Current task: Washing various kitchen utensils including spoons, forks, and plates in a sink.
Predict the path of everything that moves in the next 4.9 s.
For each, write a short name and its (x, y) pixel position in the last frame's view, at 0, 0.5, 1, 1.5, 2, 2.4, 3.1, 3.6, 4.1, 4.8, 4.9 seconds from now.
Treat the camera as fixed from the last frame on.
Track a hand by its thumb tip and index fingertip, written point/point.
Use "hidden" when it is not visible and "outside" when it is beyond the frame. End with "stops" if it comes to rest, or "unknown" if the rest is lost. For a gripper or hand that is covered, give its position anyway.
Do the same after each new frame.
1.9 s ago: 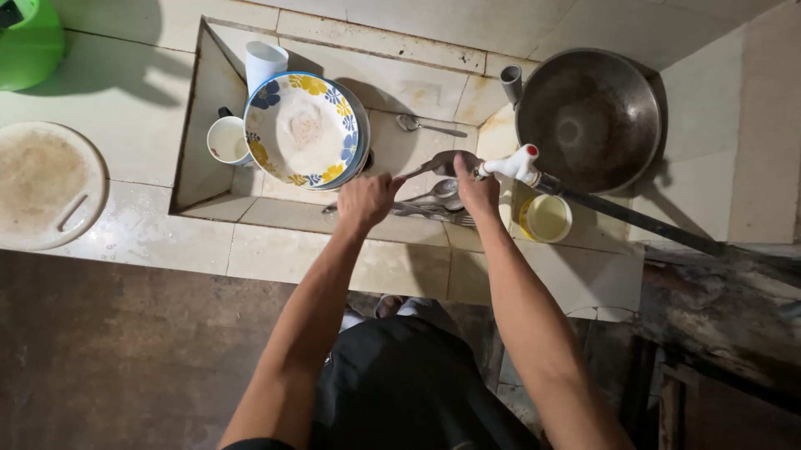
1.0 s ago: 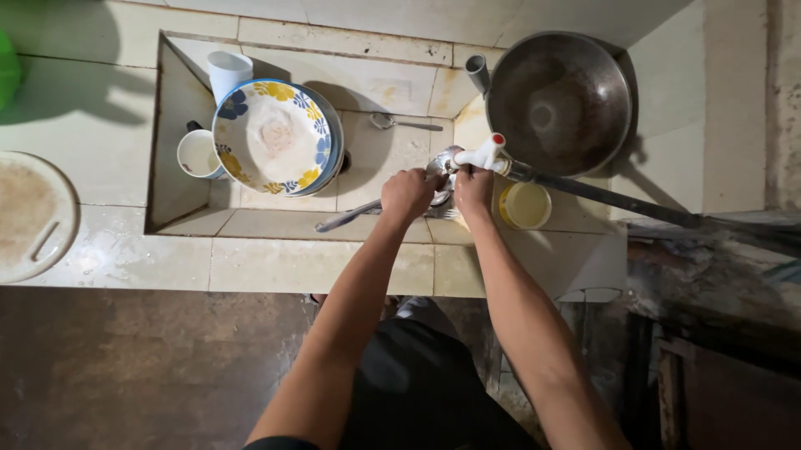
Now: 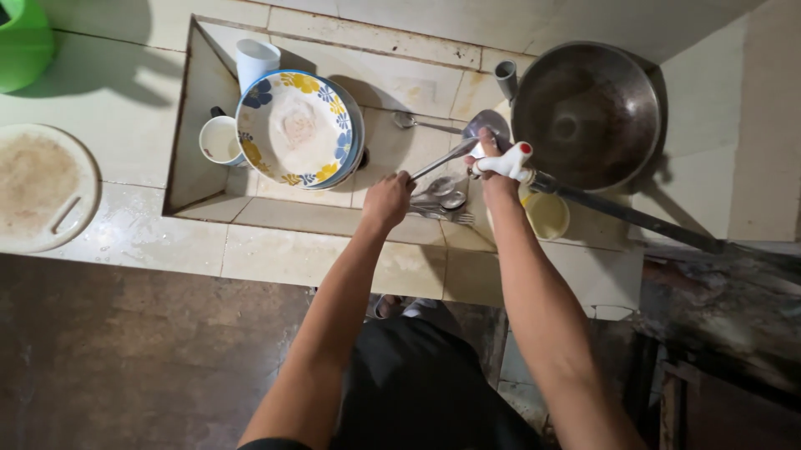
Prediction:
large metal serving spoon: (448, 156) (454, 157) (442, 144) (368, 119) (275, 129) (169, 135) (23, 108) (34, 108) outside stops
left hand: (414, 182)/(408, 184) (426, 197)/(422, 199) (412, 195)/(406, 194) (364, 188)/(366, 183) (283, 201)/(285, 204) (162, 214)/(193, 207) (22, 174)/(63, 172) (8, 151)/(47, 170) outside/(65, 161) (173, 174)/(211, 178) (205, 169)/(236, 173)
right hand: (486, 131)/(488, 137) (437, 153)/(435, 155) (425, 145)/(420, 147) (354, 136)/(354, 129) (252, 151)/(250, 131) (158, 183)/(154, 166) (45, 150)/(51, 133) (47, 146)/(47, 123) (39, 125)/(54, 114) (225, 134)/(221, 139) (256, 132)/(252, 136)

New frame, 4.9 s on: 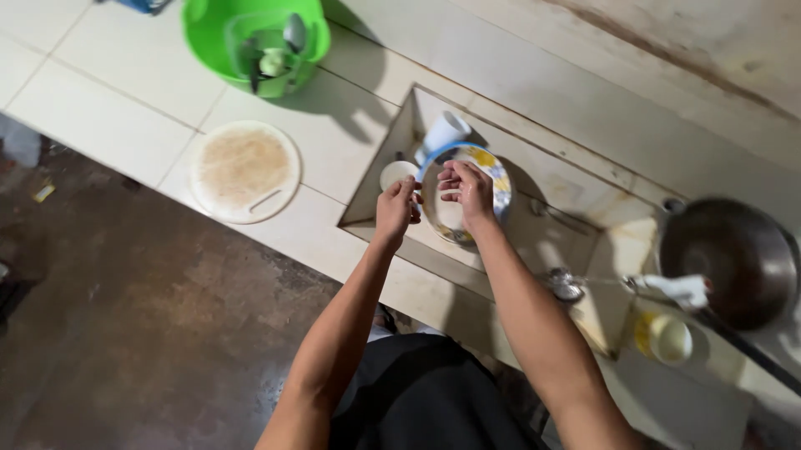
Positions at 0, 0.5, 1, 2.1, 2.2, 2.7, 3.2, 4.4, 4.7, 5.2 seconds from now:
bunch of metal tablespoons: hidden hidden (538, 257) (537, 257) (539, 255) (525, 251) (549, 259) (540, 258) (552, 262) (568, 260)
left hand: (409, 176)/(422, 188) (494, 222)/(492, 229) (523, 253)/(518, 253) (535, 266)/(515, 256) (536, 265)/(519, 254) (507, 260)/(510, 251) (540, 263)/(541, 257) (538, 264)/(534, 271) (555, 264)/(544, 275) (576, 261)/(561, 275)
right hand: (458, 165)/(447, 166) (541, 224)/(531, 222) (559, 268)/(559, 264) (558, 262)/(551, 258) (554, 261)/(548, 258) (563, 261)/(558, 255) (568, 251)/(563, 253) (553, 270)/(559, 266) (568, 252)/(567, 250) (593, 244)/(580, 250)

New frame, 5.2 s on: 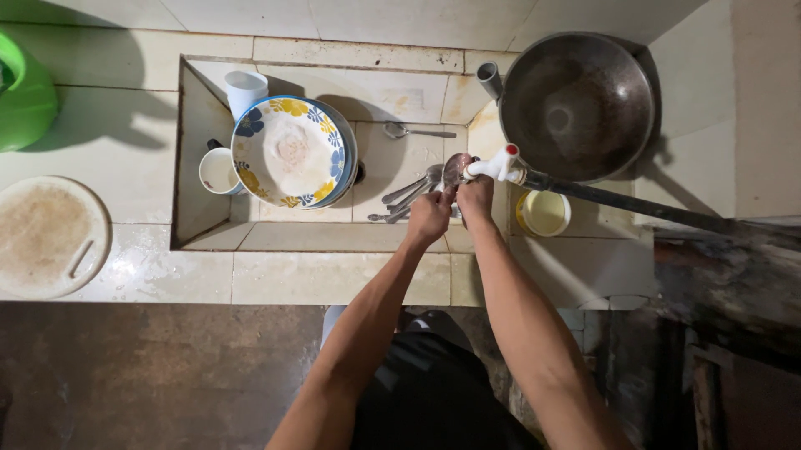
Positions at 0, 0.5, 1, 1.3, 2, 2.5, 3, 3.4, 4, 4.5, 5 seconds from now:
bunch of metal tablespoons: (448, 188) (436, 183) (432, 184) (441, 181) (430, 188) (431, 190) (434, 188) (435, 185) (436, 184) (432, 176) (436, 175)
left hand: (452, 187)/(448, 207) (437, 184)/(437, 195) (436, 187)/(432, 205) (444, 183)/(446, 207) (443, 177)/(443, 190) (443, 186)/(443, 193) (441, 179)/(439, 199) (445, 182)/(440, 197) (438, 189)/(437, 191) (440, 173)/(438, 185) (447, 178)/(445, 187)
right hand: (465, 159)/(459, 169) (456, 150)/(457, 159) (442, 167)/(451, 155) (455, 152)/(453, 162) (450, 159)/(447, 176) (446, 162)/(448, 164) (434, 171)/(434, 155) (443, 159)/(452, 167) (448, 159)/(453, 170) (443, 169)/(443, 165) (441, 164)/(445, 151)

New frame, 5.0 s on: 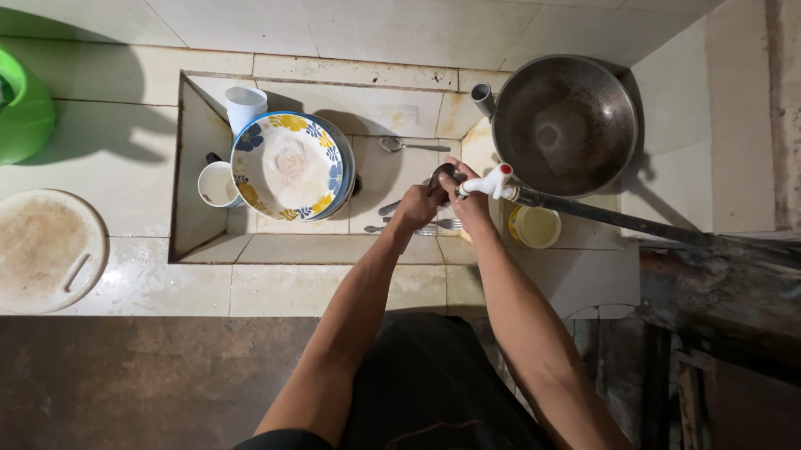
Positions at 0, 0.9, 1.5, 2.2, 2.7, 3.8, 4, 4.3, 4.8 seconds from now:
left hand: (446, 188)/(443, 197) (446, 192)/(445, 208) (443, 198)/(448, 203) (454, 207)/(449, 205) (443, 186)/(443, 199) (437, 209)/(431, 213) (434, 210)/(437, 213) (434, 200)/(435, 207) (445, 203)/(445, 212)
right hand: (441, 174)/(444, 163) (433, 180)/(434, 178) (455, 147)/(457, 155) (443, 161)/(437, 168) (443, 165)/(437, 172) (445, 177)/(449, 165) (442, 177)/(449, 169) (443, 169)/(450, 154) (451, 163)/(457, 174)

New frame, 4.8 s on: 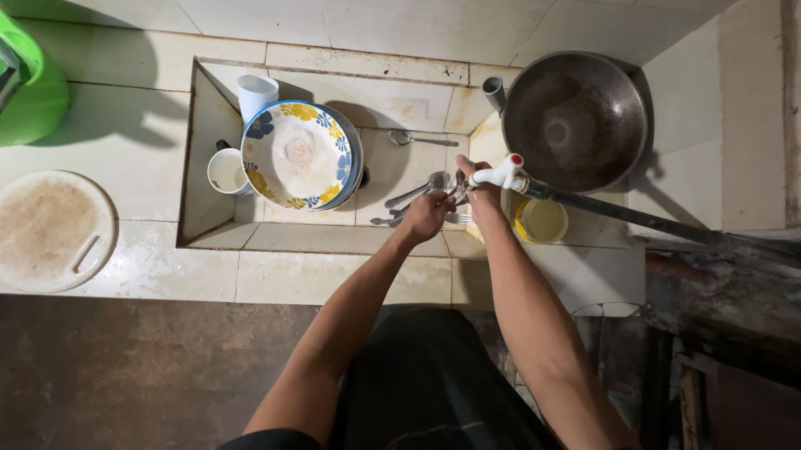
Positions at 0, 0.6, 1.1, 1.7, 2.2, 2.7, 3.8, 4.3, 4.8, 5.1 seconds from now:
bunch of metal tablespoons: (452, 191) (449, 183) (445, 181) (435, 197) (396, 188) (282, 186) outside outside outside outside
left hand: (452, 197)/(452, 207) (444, 190)/(442, 198) (442, 192)/(445, 200) (428, 209)/(436, 212) (394, 210)/(405, 210) (301, 201)/(318, 201) outside/(13, 187) outside outside outside
right hand: (459, 158)/(465, 170) (460, 159)/(458, 157) (458, 162)/(454, 161) (436, 175)/(436, 169) (399, 178)/(395, 166) (298, 182)/(295, 180) outside outside outside outside

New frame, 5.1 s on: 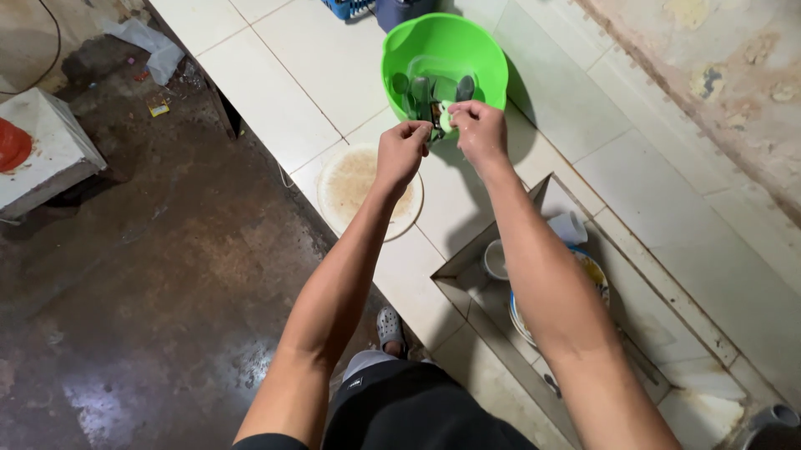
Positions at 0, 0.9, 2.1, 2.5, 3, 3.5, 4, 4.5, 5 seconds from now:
bunch of metal tablespoons: (612, 384) (612, 384) (612, 384) (614, 362) (613, 369) (654, 401) (663, 411) (663, 405) (654, 393)
left hand: (427, 125)/(431, 129) (531, 259)/(529, 262) (579, 358)/(581, 345) (568, 353)/(576, 338) (569, 354)/(572, 351) (601, 384)/(597, 377) (624, 394)/(603, 395) (623, 389)/(603, 388) (631, 387)/(614, 387)
right hand: (457, 112)/(448, 111) (557, 246)/(544, 240) (587, 371)/(589, 363) (587, 361)/(587, 352) (587, 358)/(577, 354) (628, 380)/(630, 372) (651, 385)/(627, 380) (644, 384)/(636, 377) (630, 370)/(630, 367)

